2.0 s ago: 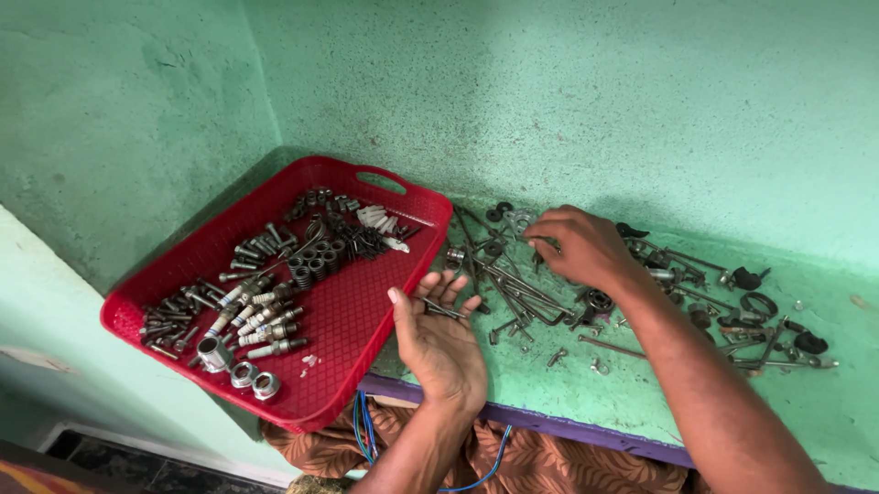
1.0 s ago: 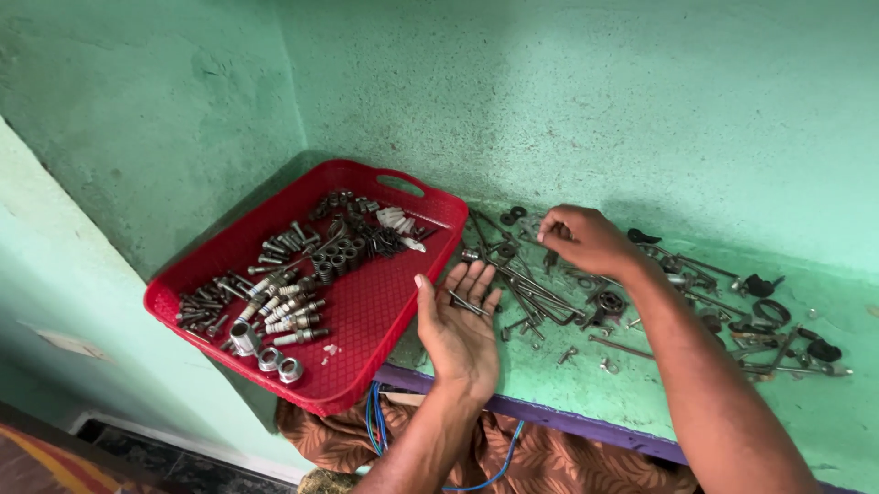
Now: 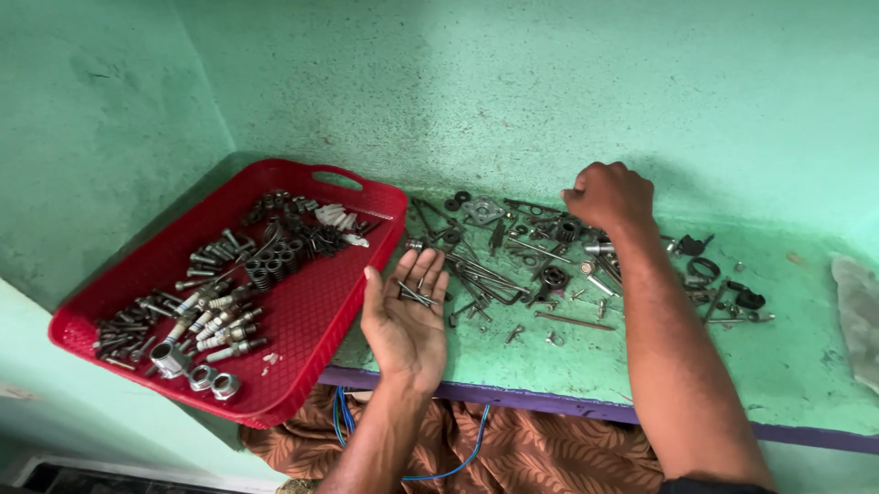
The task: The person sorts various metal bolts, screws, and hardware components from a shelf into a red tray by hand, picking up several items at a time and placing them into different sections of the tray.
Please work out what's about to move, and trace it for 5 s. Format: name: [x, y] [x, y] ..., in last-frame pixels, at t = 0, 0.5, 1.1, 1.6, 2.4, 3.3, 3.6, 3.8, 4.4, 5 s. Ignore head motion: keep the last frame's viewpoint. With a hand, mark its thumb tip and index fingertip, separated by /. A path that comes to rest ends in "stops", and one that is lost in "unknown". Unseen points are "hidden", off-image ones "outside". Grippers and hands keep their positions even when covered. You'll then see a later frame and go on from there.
right hand: [564, 197]/[581, 196] [553, 234]/[592, 231] [608, 216]/[642, 208] [605, 230]/[642, 217] [623, 230]/[651, 236] [607, 213]/[612, 211] [621, 211]/[625, 207] [617, 203]/[622, 199] [620, 367]/[613, 357] [555, 340]/[543, 326]

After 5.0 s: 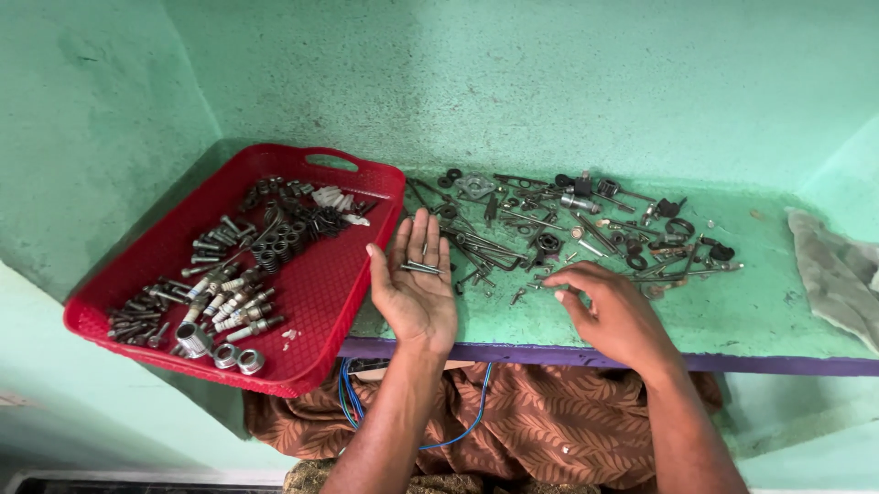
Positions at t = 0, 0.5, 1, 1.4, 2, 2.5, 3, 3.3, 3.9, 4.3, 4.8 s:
bunch of long thin screws: [422, 268] [422, 268] [425, 268] [424, 268] [421, 272] [432, 259] [428, 261] [435, 256] [440, 254] [409, 253] [409, 242]
left hand: [365, 248]/[409, 217] [364, 246]/[415, 214] [371, 245]/[427, 220] [366, 246]/[426, 217] [361, 250]/[417, 213] [360, 249]/[414, 214] [361, 249]/[415, 218] [359, 249]/[412, 215] [357, 251]/[409, 216] [372, 243]/[424, 218] [382, 246]/[420, 224]
right hand: [560, 295]/[547, 283] [513, 283]/[500, 265] [445, 261]/[431, 253] [440, 255]/[446, 244] [436, 282]/[424, 262] [438, 275]/[435, 251] [441, 273]/[436, 255] [447, 269]/[441, 252] [446, 262]/[444, 248] [420, 263]/[416, 247] [419, 250]/[415, 233]

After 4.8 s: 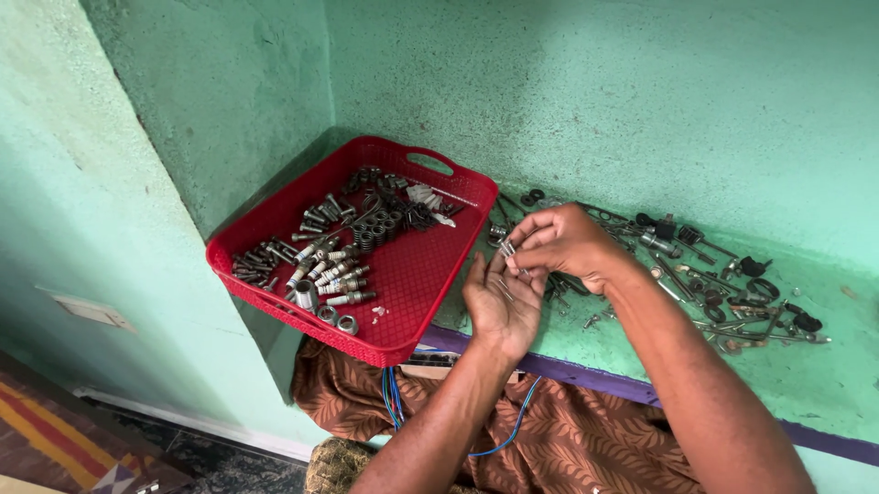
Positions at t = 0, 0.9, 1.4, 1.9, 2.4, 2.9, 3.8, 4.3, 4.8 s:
bunch of long thin screws: [507, 251] [420, 193] [420, 211] stops
thin metal pin: [505, 291] [510, 285] [505, 284] [505, 289] [510, 292] [509, 287] [442, 204] [415, 186] hidden
left hand: [476, 250]/[518, 237] [476, 250]/[515, 237] [475, 250]/[515, 233] [468, 252]/[514, 226] [470, 254]/[519, 228] [471, 254]/[519, 228] [476, 256]/[506, 229] [473, 253]/[506, 226] [501, 245]/[517, 252]
right hand: [514, 261]/[511, 245] [424, 211]/[416, 188] [433, 187]/[425, 173] [528, 297]/[518, 278] [532, 295]/[526, 283] [520, 293]/[511, 278] [447, 213]/[445, 198] [420, 194]/[425, 185] [547, 205]/[548, 195]

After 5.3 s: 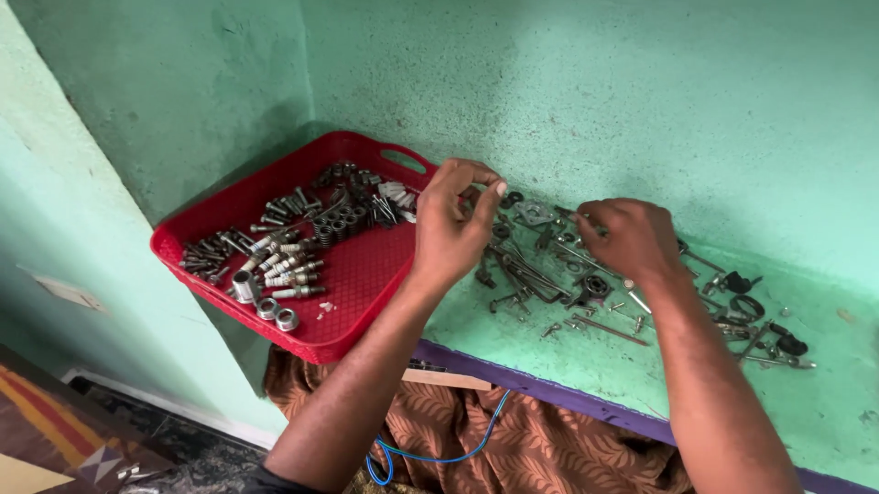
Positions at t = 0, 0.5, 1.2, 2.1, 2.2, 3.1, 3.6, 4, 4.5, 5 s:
left hand: [498, 190]/[495, 188] [512, 273]/[525, 260] [471, 236]/[502, 243] [458, 237]/[477, 233] [460, 236]/[485, 235] [457, 235]/[481, 235] [462, 237]/[495, 245] [460, 236]/[495, 244] [439, 236]/[460, 232] [436, 235]/[455, 230]
right hand: [574, 221]/[574, 214] [540, 296]/[527, 274] [525, 252]/[528, 236] [518, 294]/[513, 280] [514, 280]/[510, 264] [578, 332]/[570, 318] [568, 279]/[562, 267] [516, 234]/[508, 220] [556, 241]/[552, 230] [588, 219]/[588, 213]

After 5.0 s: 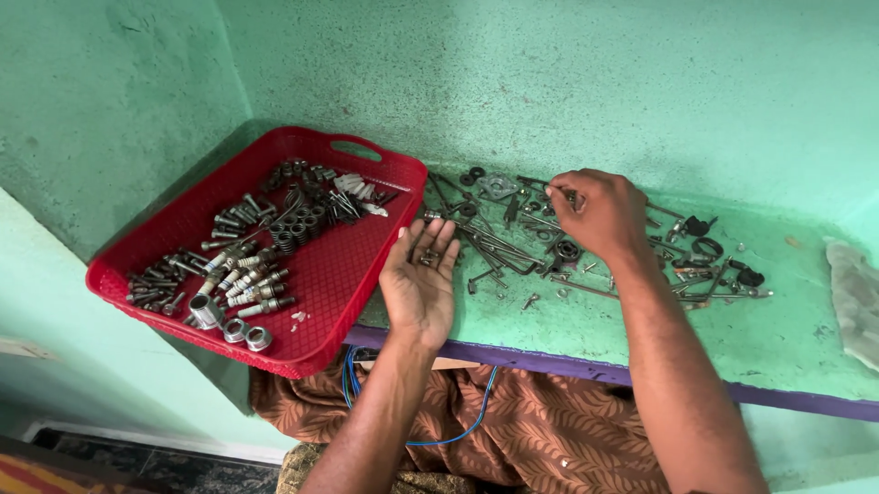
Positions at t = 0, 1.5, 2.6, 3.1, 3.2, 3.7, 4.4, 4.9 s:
handful of small metal nuts: [427, 258] [443, 258] [440, 257] [451, 262] [453, 263] [443, 260] [421, 255] [424, 256]
cluster of long metal rods: [501, 250] [501, 250] [501, 250] [501, 250] [501, 250] [501, 250] [501, 250] [519, 258]
left hand: [403, 231]/[422, 222] [391, 224]/[435, 216] [414, 230]/[434, 216] [416, 227]/[451, 227] [416, 225]/[457, 227] [403, 228]/[448, 224] [380, 234]/[418, 218] [384, 234]/[419, 219]
right hand: [553, 191]/[552, 185] [616, 216]/[614, 207] [576, 283]/[566, 273] [565, 259]/[561, 253] [561, 251]/[556, 241] [485, 205]/[488, 191] [542, 210]/[539, 196] [512, 253]/[502, 245]

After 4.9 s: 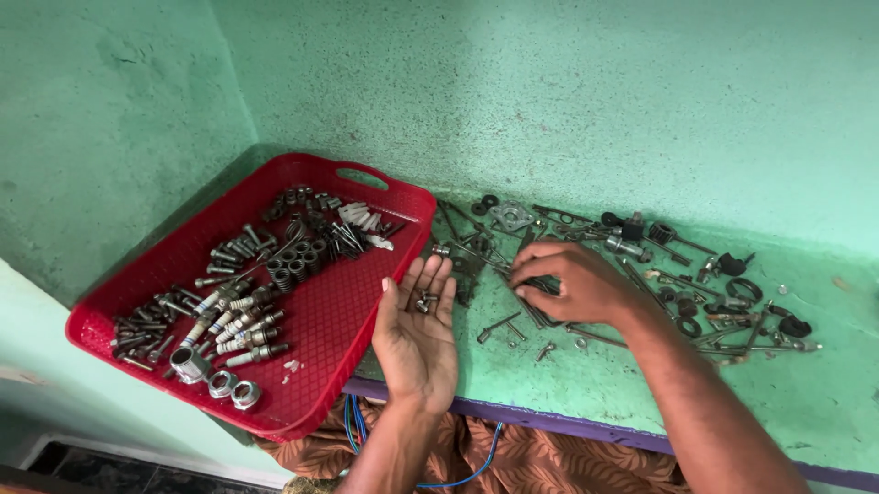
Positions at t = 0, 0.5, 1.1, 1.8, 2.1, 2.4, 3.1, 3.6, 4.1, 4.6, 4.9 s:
handful of small metal nuts: [424, 303] [425, 302] [434, 305] [439, 304] [447, 306] [440, 303] [441, 300] [444, 300] [478, 286] [475, 294] [471, 293]
left hand: [381, 281]/[421, 261] [385, 280]/[423, 261] [400, 277]/[429, 262] [408, 276]/[439, 266] [409, 274]/[451, 267] [406, 274]/[441, 265] [406, 275]/[438, 264] [415, 274]/[444, 266] [457, 256]/[484, 258] [451, 263]/[486, 268] [448, 263]/[478, 264]
right hand: [522, 296]/[512, 285] [542, 256]/[535, 245] [535, 237]/[518, 233] [487, 244]/[476, 229] [472, 266]/[459, 241] [568, 217]/[557, 203] [592, 240]/[575, 236] [566, 250]/[566, 237] [560, 242]/[558, 230] [591, 217]/[584, 206] [597, 239]/[581, 225]

